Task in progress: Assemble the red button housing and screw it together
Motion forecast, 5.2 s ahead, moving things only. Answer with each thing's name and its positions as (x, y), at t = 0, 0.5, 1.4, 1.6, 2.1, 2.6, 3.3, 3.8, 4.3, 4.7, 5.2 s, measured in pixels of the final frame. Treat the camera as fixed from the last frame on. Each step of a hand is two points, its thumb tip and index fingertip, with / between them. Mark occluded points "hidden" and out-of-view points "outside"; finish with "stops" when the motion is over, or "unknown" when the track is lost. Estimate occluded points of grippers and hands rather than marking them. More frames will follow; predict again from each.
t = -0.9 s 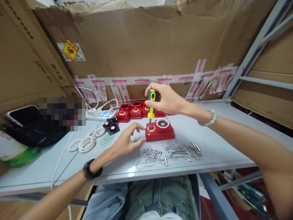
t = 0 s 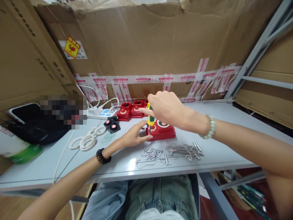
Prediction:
green and yellow screwdriver: (151, 117) (149, 118) (148, 117) (147, 114) (150, 114) (149, 113) (149, 114) (148, 113) (150, 111) (150, 99) (179, 114)
left hand: (152, 136)/(154, 124) (152, 136)/(153, 126) (154, 124)/(153, 121) (152, 121)/(151, 117) (154, 121)/(154, 116) (155, 123)/(150, 114) (154, 123)/(150, 116) (154, 123)/(152, 118) (152, 134)/(149, 134) (148, 130)/(146, 130) (155, 136)/(155, 126)
right hand: (141, 109)/(151, 108) (144, 115)/(145, 111) (138, 112)/(143, 106) (145, 114)/(145, 109) (148, 115)/(147, 110) (147, 112)/(148, 107) (148, 111)/(145, 106) (151, 115)/(141, 104) (150, 113)/(144, 99) (148, 95)/(148, 86) (167, 121)/(165, 111)

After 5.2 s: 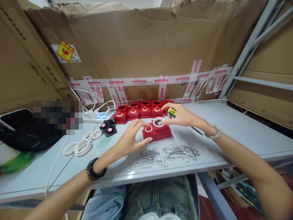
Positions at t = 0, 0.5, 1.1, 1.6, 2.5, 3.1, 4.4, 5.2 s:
green and yellow screwdriver: (174, 115) (178, 119) (189, 113) (186, 115) (176, 120) (178, 123) hidden (175, 122)
red housing cover: (156, 129) (157, 122) (167, 107) (164, 110) (156, 121) (160, 120) (154, 129) (160, 122)
white plastic ring: (159, 122) (161, 116) (173, 102) (169, 105) (160, 118) (153, 120) (146, 127) (154, 118)
black button module with pink center: (159, 123) (159, 123) (159, 123) (111, 125) (114, 125) stops
left hand: (151, 138)/(151, 128) (155, 132)/(152, 114) (164, 124)/(162, 122) (118, 125)/(115, 123) (153, 133)/(154, 112) (162, 134)/(157, 109) (150, 114)/(149, 131) (154, 121)/(156, 115)
right hand: (163, 123)/(161, 112) (165, 125)/(161, 115) (171, 110)/(173, 104) (168, 113)/(170, 106) (163, 129)/(161, 113) (163, 135)/(157, 113) (163, 127)/(152, 123) (163, 127)/(161, 111)

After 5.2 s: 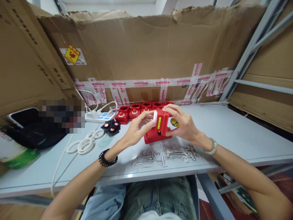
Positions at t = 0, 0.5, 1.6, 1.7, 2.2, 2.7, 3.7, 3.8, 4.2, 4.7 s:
red housing cover: (161, 122) (161, 122) (167, 114) (168, 113) (161, 122) (156, 129) (153, 130) (153, 129) (153, 125) (161, 122)
white plastic ring: (155, 119) (154, 120) (134, 124) (132, 127) (130, 130) stops
left hand: (154, 121)/(157, 116) (156, 128)/(156, 111) (137, 127)/(138, 121) (133, 130)/(135, 124) (153, 136)/(153, 113) (154, 137)/(154, 121) (151, 141)/(151, 124) (152, 140)/(152, 124) (152, 136)/(150, 119) (141, 120)/(143, 113)
right hand: (163, 127)/(162, 112) (163, 129)/(163, 111) (166, 126)/(170, 103) (166, 125)/(172, 100) (161, 133)/(167, 110) (172, 121)/(173, 118) (162, 140)/(157, 121) (160, 140)/(156, 122) (160, 134)/(158, 114) (163, 122)/(164, 114)

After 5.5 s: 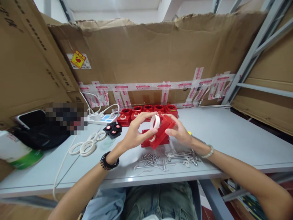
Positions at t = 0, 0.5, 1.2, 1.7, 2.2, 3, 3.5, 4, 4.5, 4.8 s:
white plastic ring: (155, 122) (155, 127) (153, 129) (154, 128) (153, 130) (154, 128) (154, 128) (154, 128) (154, 129) (155, 130)
left hand: (155, 129)/(155, 114) (156, 137)/(158, 119) (156, 135)/(155, 121) (156, 137)/(157, 120) (156, 139)/(157, 118) (154, 136)/(156, 119) (155, 136)/(156, 119) (156, 135)/(155, 120) (156, 140)/(157, 121) (157, 145)/(157, 119)
right hand: (164, 132)/(163, 117) (162, 140)/(161, 119) (160, 144)/(162, 117) (161, 144)/(163, 117) (161, 145)/(162, 117) (160, 146)/(163, 117) (159, 146)/(164, 117) (159, 145)/(165, 118) (160, 146)/(165, 117) (161, 147)/(164, 116)

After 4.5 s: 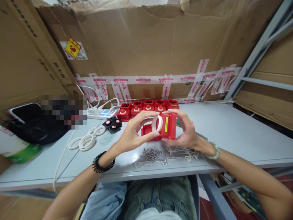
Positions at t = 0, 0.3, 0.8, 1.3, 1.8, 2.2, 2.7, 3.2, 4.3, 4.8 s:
red housing cover: (167, 125) (167, 125) (166, 126) (164, 125) (164, 125) (165, 125) (168, 140) (164, 135) (164, 114) (164, 115)
white plastic ring: (157, 124) (157, 124) (156, 125) (156, 123) (155, 124) (156, 123) (159, 136) (159, 125) (171, 110) (170, 110)
left hand: (159, 135)/(160, 115) (160, 141)/(161, 112) (157, 132)/(159, 116) (155, 130)/(154, 109) (156, 132)/(159, 116) (157, 134)/(160, 115) (159, 148)/(164, 127) (158, 139)/(162, 117) (120, 125)/(119, 121) (121, 124)/(120, 120)
right hand: (163, 141)/(169, 111) (163, 142)/(167, 110) (162, 142)/(167, 112) (162, 142)/(166, 112) (161, 142)/(166, 113) (161, 141)/(166, 112) (170, 147)/(164, 123) (169, 134)/(164, 119) (168, 121)/(172, 108) (168, 121)/(172, 108)

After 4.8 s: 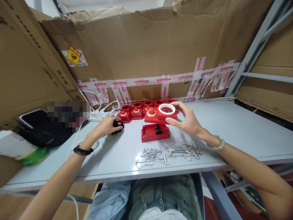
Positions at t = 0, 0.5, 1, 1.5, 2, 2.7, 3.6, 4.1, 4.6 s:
red housing cover: (161, 114) (164, 109) (165, 108) (164, 109) (163, 111) (163, 111) (165, 108) stops
white plastic ring: (167, 109) (171, 104) (172, 103) (171, 104) (169, 105) (169, 106) (172, 103) stops
black button module with pink center: (118, 123) (143, 121) (158, 124) stops
clear round disc: (108, 139) (108, 139) (108, 139) (108, 139) (107, 139) (106, 139) (157, 121) stops
left hand: (122, 126)/(120, 122) (145, 123)/(143, 118) (160, 128)/(159, 123) (160, 128)/(159, 122) (115, 138)/(112, 132) (110, 142)/(108, 136) (159, 124)/(160, 122) (160, 125)/(161, 123) (159, 129)/(157, 120)
right hand: (165, 120)/(169, 107) (168, 116)/(173, 103) (169, 115)/(174, 102) (168, 116)/(173, 103) (167, 116)/(172, 104) (167, 117)/(171, 104) (169, 114)/(174, 101) stops

